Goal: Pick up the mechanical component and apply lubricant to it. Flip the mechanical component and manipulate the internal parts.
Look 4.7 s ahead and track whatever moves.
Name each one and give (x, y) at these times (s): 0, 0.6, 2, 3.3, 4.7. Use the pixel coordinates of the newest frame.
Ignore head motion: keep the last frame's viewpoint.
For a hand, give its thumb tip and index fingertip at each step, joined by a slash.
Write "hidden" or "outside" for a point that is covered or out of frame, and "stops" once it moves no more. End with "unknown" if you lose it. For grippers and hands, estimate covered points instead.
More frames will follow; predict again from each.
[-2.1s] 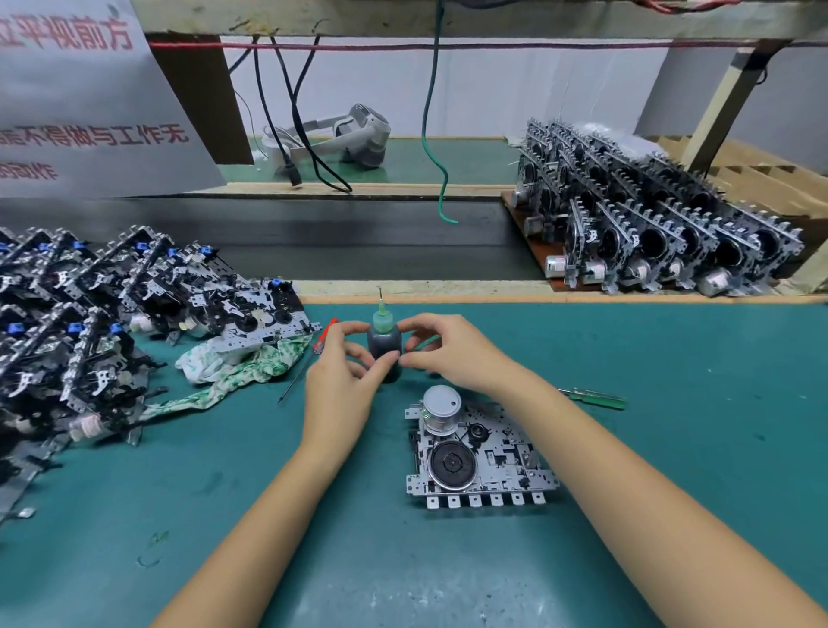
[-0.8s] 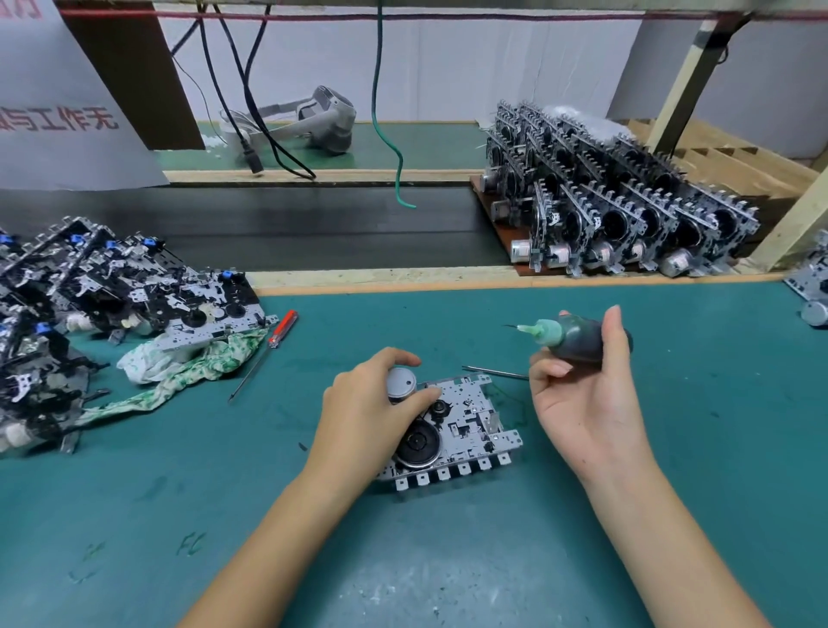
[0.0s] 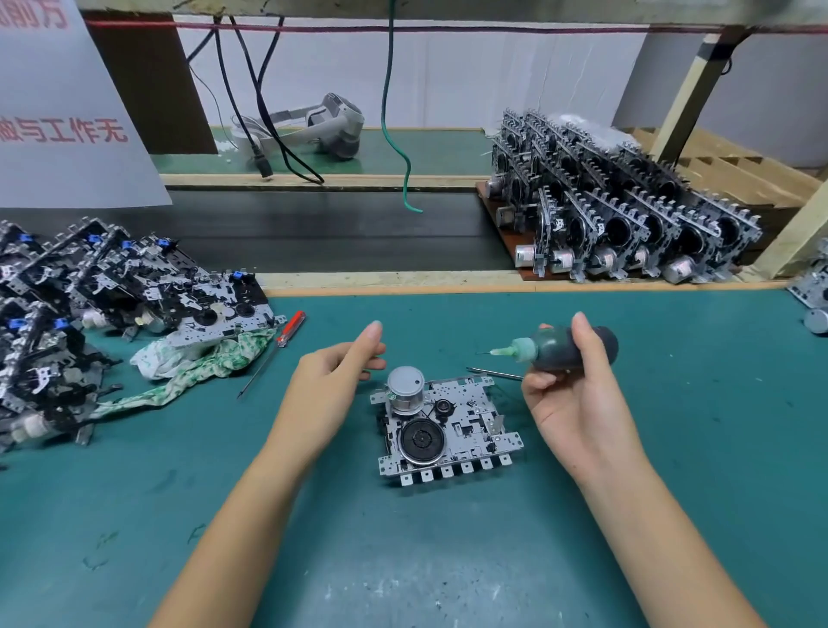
dark lubricant bottle with green nozzle: (564, 348) (595, 343) (513, 369) (520, 343) (364, 331)
metal cassette mechanism with motor: (445, 429) (448, 415) (409, 401) (439, 424) (427, 421)
left hand: (388, 323)/(393, 349) (421, 369)/(409, 360) (431, 381)/(468, 371) (391, 390)/(424, 356) (353, 328)/(367, 378)
right hand: (571, 316)/(549, 326) (615, 310)/(584, 319) (495, 340)/(482, 350) (505, 338)/(492, 330) (430, 464)/(433, 377)

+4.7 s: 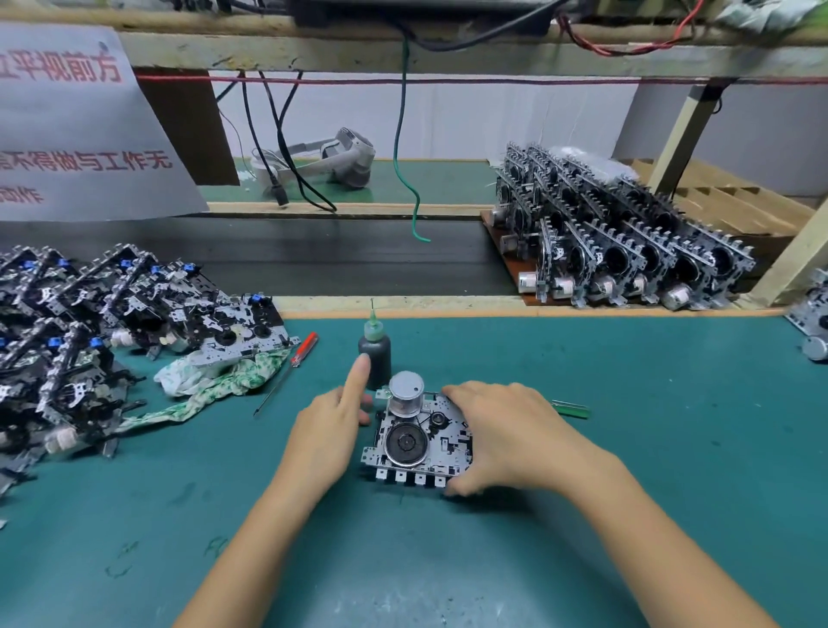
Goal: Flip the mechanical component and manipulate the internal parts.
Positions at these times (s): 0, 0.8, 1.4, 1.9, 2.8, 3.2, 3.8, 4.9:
metal cassette mechanism with motor: (433, 440) (410, 429) (414, 441) (414, 442) (414, 443) (417, 445) (416, 432) (430, 452)
green-handled screwdriver: (559, 407) (552, 454) (548, 482) (519, 490) (536, 503) (539, 498) (543, 464) (540, 435)
left hand: (366, 350)/(376, 398) (359, 366)/(446, 390) (380, 381)/(453, 408) (381, 380)/(453, 414) (384, 379)/(448, 410) (390, 378)/(449, 412) (357, 361)/(448, 417) (394, 431)/(359, 468)
right hand: (437, 482)/(440, 398) (481, 393)/(479, 396) (469, 418)/(483, 457) (445, 444)/(472, 489) (448, 443)/(488, 494) (444, 444)/(502, 490) (487, 409)/(492, 442) (459, 490)/(512, 480)

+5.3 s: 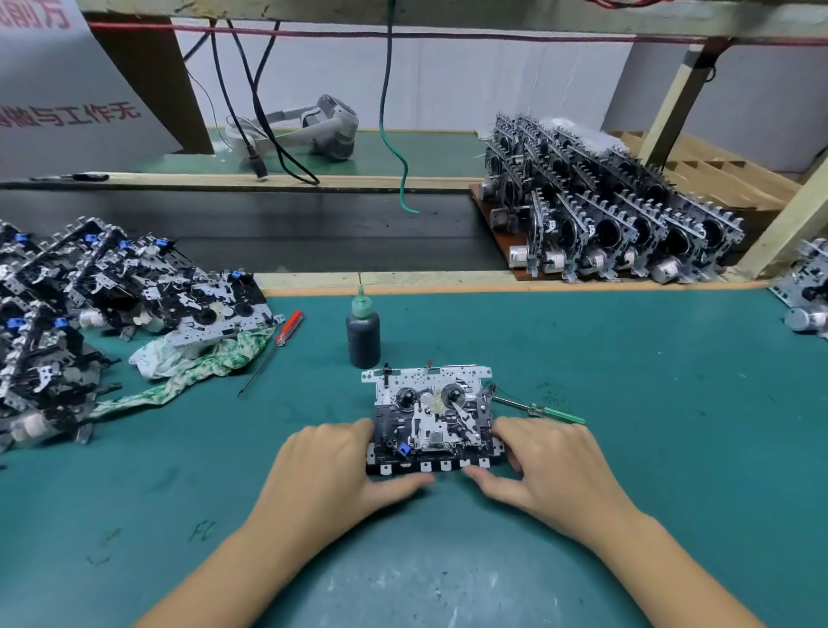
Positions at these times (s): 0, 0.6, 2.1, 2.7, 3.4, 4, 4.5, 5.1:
left hand: (442, 487)/(369, 457) (436, 490)/(356, 470) (419, 490)/(343, 476) (419, 509)/(347, 479) (417, 472)/(338, 480) (358, 378)/(336, 445) (452, 375)/(439, 385) (440, 383)/(443, 385)
right hand: (467, 460)/(514, 462) (464, 464)/(510, 457) (461, 471)/(513, 471) (465, 472)/(514, 476) (472, 453)/(505, 464) (467, 382)/(488, 452) (458, 382)/(494, 453) (442, 428)/(440, 388)

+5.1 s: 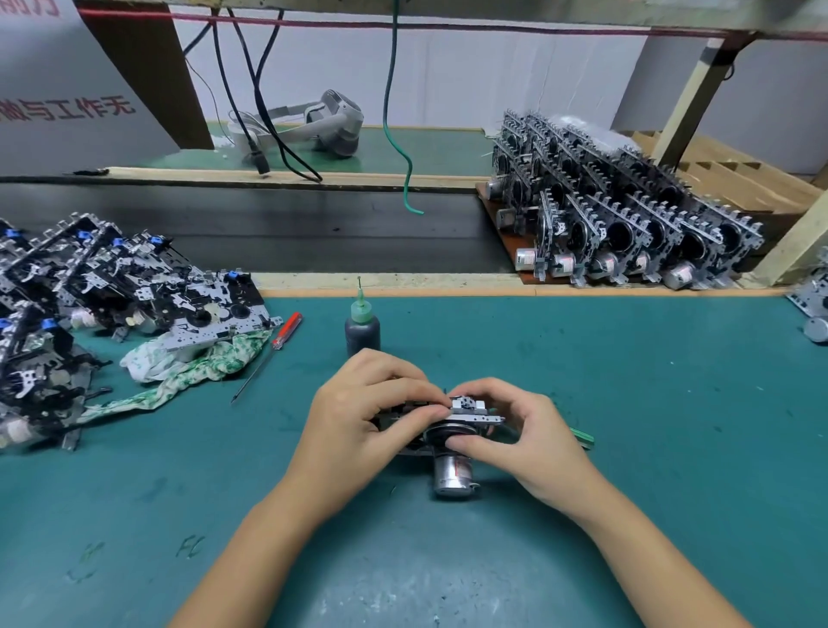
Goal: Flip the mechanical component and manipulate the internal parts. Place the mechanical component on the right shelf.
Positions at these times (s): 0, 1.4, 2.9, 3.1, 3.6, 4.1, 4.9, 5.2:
metal cassette mechanism with motor: (436, 431) (435, 434) (436, 434) (435, 435) (432, 435) (569, 395) outside outside
left hand: (442, 397)/(444, 398) (441, 395)/(441, 401) (443, 398)/(430, 407) (443, 398)/(428, 404) (443, 400)/(431, 405) (576, 363)/(564, 363) (776, 297)/outside (781, 327)/outside
right hand: (443, 444)/(442, 401) (439, 447)/(443, 400) (491, 434)/(486, 438) (495, 436)/(484, 438) (491, 436)/(480, 438) (580, 378)/(611, 382) outside outside

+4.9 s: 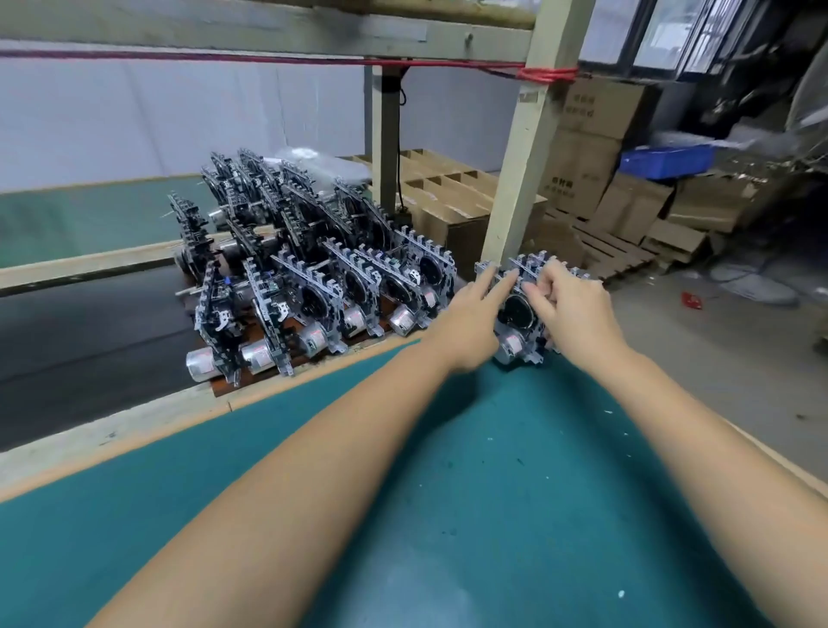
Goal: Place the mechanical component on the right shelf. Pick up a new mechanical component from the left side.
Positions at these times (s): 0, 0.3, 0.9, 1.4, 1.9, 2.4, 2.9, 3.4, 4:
metal cassette mechanism with motor: (521, 317) (525, 315) (491, 357) hidden hidden hidden hidden hidden hidden
left hand: (480, 327)/(517, 265) (494, 354)/(521, 280) (233, 455)/(255, 493) unknown
right hand: (524, 283)/(544, 296) (524, 281)/(540, 290) (193, 456)/(223, 489) unknown

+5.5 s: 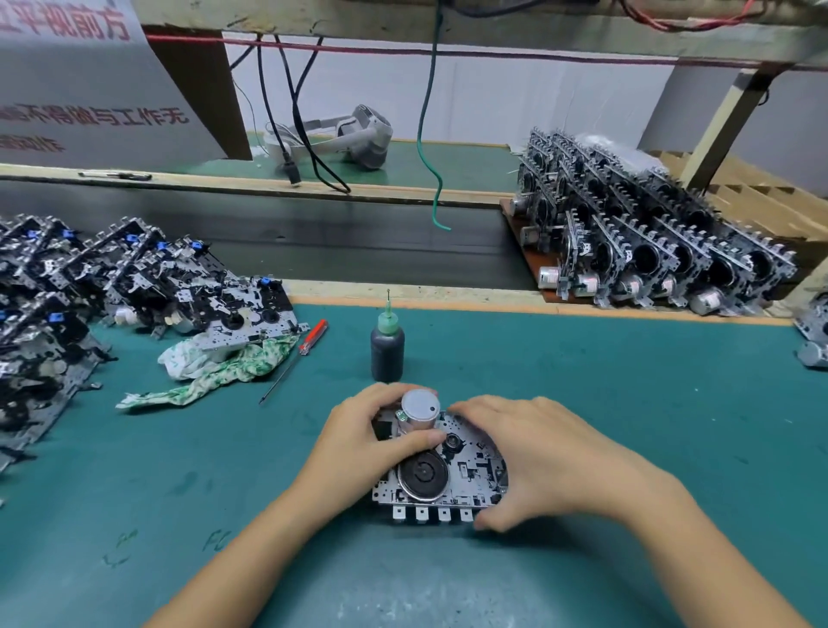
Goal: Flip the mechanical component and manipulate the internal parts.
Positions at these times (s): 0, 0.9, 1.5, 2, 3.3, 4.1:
green-handled screwdriver: (576, 453) (576, 453) (551, 472) (527, 492) (543, 496) (522, 434)
metal cassette mechanism with motor: (442, 462) (409, 418) (426, 436) (421, 437) (429, 440) (433, 430)
left hand: (455, 439)/(440, 398) (362, 355)/(451, 383) (391, 369)/(462, 407) (392, 373)/(463, 412) (402, 372)/(462, 407) (382, 365)/(459, 410)
right hand: (464, 517)/(437, 403) (452, 430)/(427, 446) (493, 411)/(509, 426) (458, 445)/(483, 495) (456, 441)/(519, 486) (496, 386)/(457, 409)

